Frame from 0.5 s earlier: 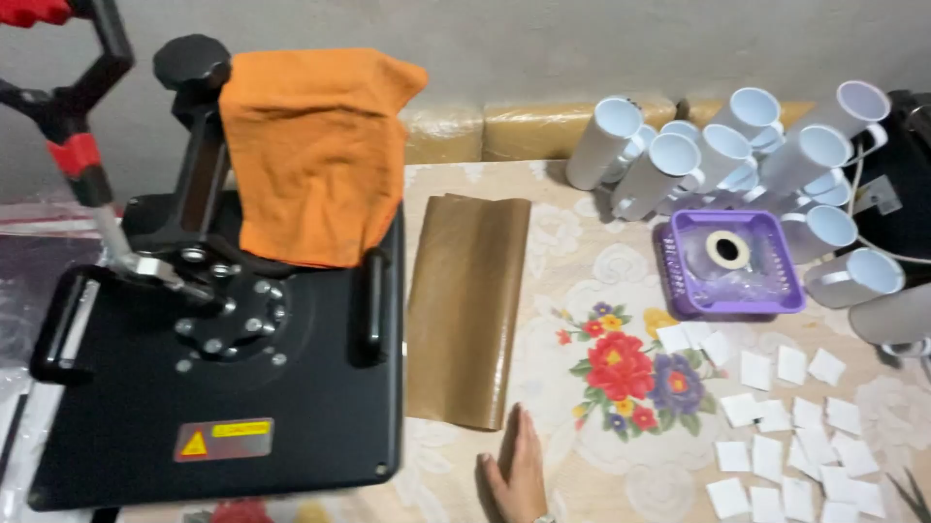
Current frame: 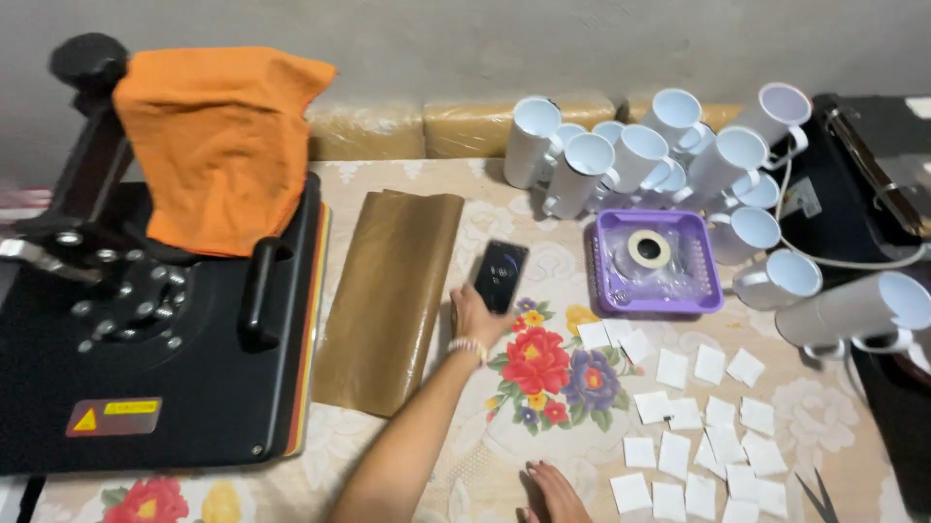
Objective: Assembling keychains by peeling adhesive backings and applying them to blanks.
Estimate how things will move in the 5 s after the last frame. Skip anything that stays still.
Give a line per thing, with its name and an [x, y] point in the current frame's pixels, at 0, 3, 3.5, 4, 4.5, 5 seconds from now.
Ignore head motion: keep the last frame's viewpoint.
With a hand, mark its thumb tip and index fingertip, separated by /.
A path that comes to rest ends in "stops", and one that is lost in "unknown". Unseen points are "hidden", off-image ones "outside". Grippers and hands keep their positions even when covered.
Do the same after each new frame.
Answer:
black smartphone: [499, 276] [429, 237] stops
small white paper packet: [668, 500] [668, 500] [668, 500] [668, 500] [668, 500] [660, 402]

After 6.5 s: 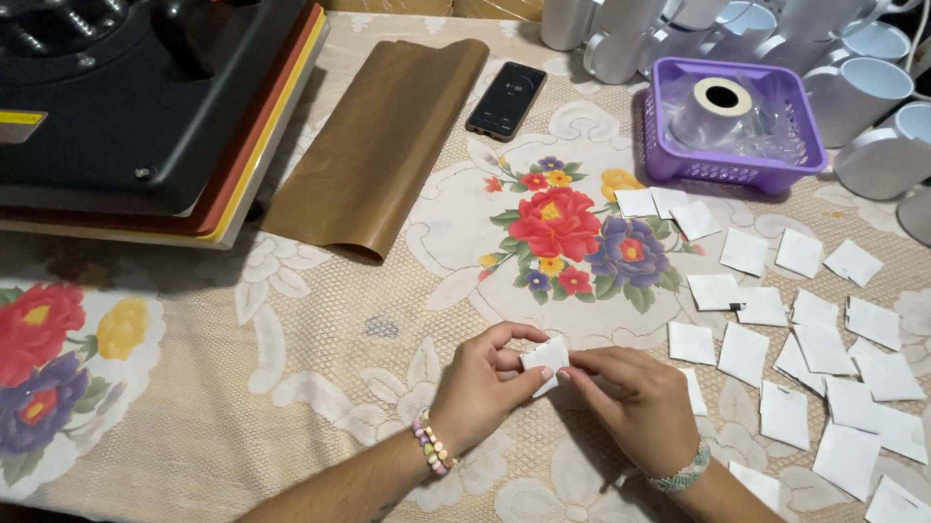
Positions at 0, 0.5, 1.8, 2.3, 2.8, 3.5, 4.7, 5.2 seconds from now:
small white paper packet: [545, 365] [547, 378] [548, 377] [520, 343] [489, 307] [581, 364] hidden hidden
black, red and yellow keychain disc: hidden hidden hidden hidden [549, 350] hidden [565, 322] [574, 317]
left hand: [549, 374]/[549, 347] [552, 388]/[552, 357] [562, 399]/[555, 345] [532, 324]/[518, 329] [490, 344]/[504, 282] [576, 377]/[582, 311] [571, 331]/[571, 303] [559, 330]/[564, 301]
right hand: [567, 376]/[569, 362] [570, 370]/[574, 366] [577, 367]/[568, 377] [584, 366]/[566, 363] [576, 375]/[565, 366] [600, 365]/[600, 359] outside outside

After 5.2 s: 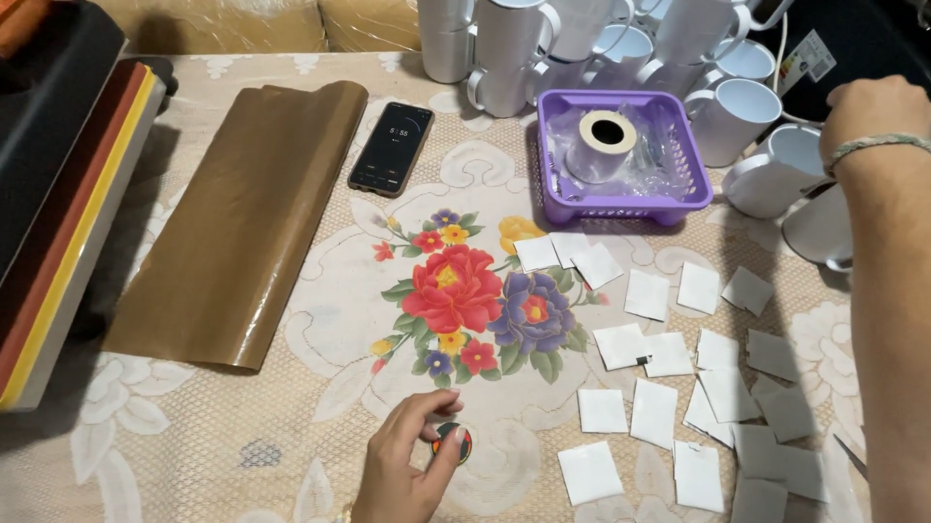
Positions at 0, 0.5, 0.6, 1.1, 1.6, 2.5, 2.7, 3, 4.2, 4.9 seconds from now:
small white paper packet: [589, 472] [589, 472] [589, 484] [573, 481] [483, 488] [497, 519] [492, 510] [493, 507] [471, 504] [474, 497]
black, red and yellow keychain disc: [452, 443] [456, 465] [418, 476] stops
left hand: [454, 433]/[456, 397] [474, 490]/[468, 429] [461, 492]/[463, 440] outside/[454, 452] [479, 486]/[473, 458] outside outside outside [482, 498]/[470, 449] [484, 499]/[468, 441]
right hand: [840, 132]/[826, 108] [606, 487]/[587, 445] [601, 514]/[581, 455] [567, 521]/[576, 457] [511, 501]/[507, 472] [534, 511]/[528, 489] outside/[512, 516] outside/[521, 516] [503, 511]/[505, 499] [506, 497]/[506, 486]

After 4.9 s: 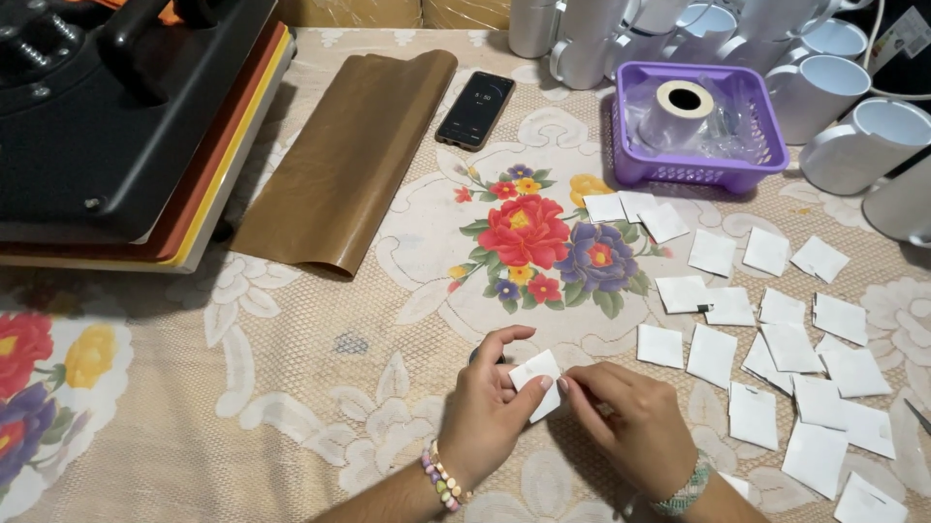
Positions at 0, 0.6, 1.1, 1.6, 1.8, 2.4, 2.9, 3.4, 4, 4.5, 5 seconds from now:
small white paper packet: [537, 385] [536, 386] [539, 386] [540, 384] [545, 383] [552, 384] hidden hidden [582, 355] [906, 111] hidden
left hand: [547, 382]/[535, 339] [548, 384]/[533, 336] [551, 384]/[535, 338] [552, 383]/[541, 359] [554, 381]/[544, 356] [579, 421]/[556, 344] [503, 339]/[527, 328] [535, 314]/[538, 312] [579, 368]/[600, 309] [536, 317]/[528, 274] [506, 298]/[498, 261]
right hand: [566, 388]/[566, 382] [570, 389]/[570, 378] [570, 383]/[574, 383] [566, 387]/[565, 377] [572, 381]/[568, 385] [579, 378]/[568, 383] [593, 364]/[578, 359] [589, 369]/[575, 362] [578, 375]/[579, 345] outside/[928, 104] [923, 112]/[908, 99]

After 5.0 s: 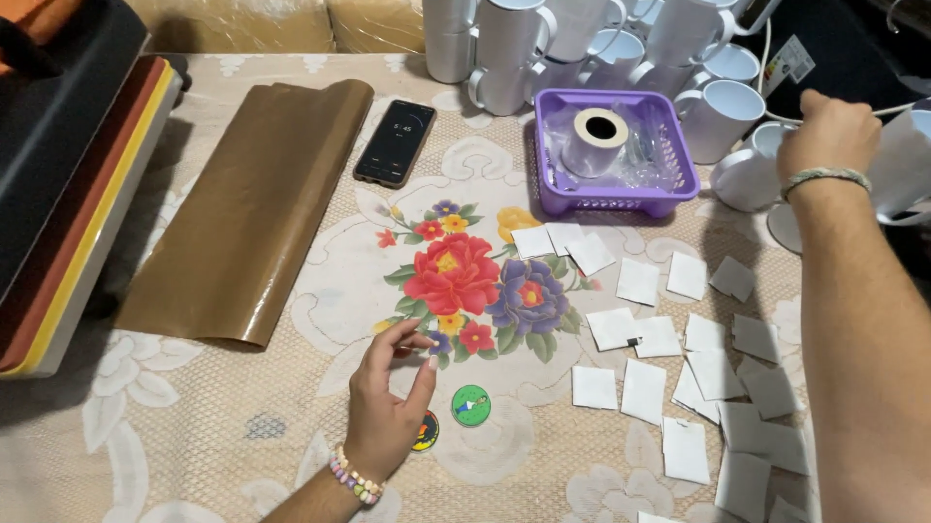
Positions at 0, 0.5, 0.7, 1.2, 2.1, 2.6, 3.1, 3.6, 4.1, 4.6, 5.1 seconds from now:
small white paper packet: [595, 388] [595, 388] [597, 391] [530, 442] [494, 447] [493, 447] [491, 445] [488, 441] [491, 436] stops
left hand: [430, 361]/[419, 322] [498, 474]/[498, 401] [473, 491]/[474, 410] [493, 455]/[485, 393] [495, 470]/[502, 425] [493, 465]/[499, 419] [490, 461]/[492, 417] [493, 464]/[492, 420] [486, 456]/[486, 415] [492, 460]/[491, 419] [484, 453]/[488, 414]
right hand: [812, 137]/[799, 124] [598, 430]/[591, 373] [601, 430]/[594, 369] [543, 473]/[546, 385] [516, 460]/[521, 450] [514, 455]/[519, 448] [518, 450]/[521, 443] [510, 452]/[514, 440] [527, 436]/[534, 425] [514, 439]/[522, 430] [533, 420]/[524, 421]

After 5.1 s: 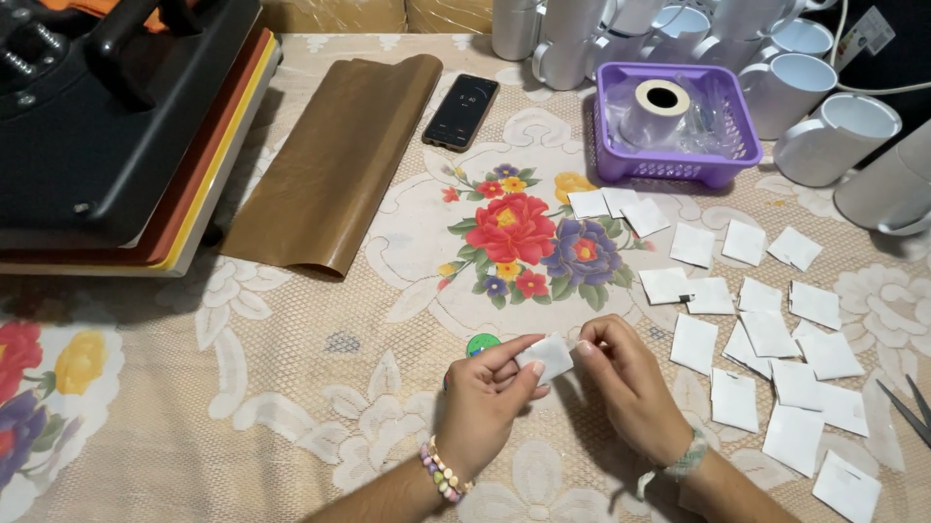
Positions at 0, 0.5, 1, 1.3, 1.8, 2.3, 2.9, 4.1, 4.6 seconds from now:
small white paper packet: [545, 357] [546, 357] [533, 348] hidden hidden hidden [549, 361] [561, 343] [565, 332]
left hand: [539, 369]/[542, 340] [555, 383]/[545, 332] [527, 365]/[537, 330] [525, 332]/[525, 337] [528, 330]/[519, 333] [525, 336]/[535, 342] [535, 356]/[546, 348] [550, 370]/[583, 306] [576, 369]/[582, 301]
right hand: [585, 343]/[575, 349] [573, 359]/[558, 365] [580, 346]/[557, 339] [578, 352]/[563, 344] [575, 356]/[561, 351] [569, 361]/[567, 357] [564, 366]/[560, 357] [568, 355]/[555, 344] [568, 351]/[555, 336]

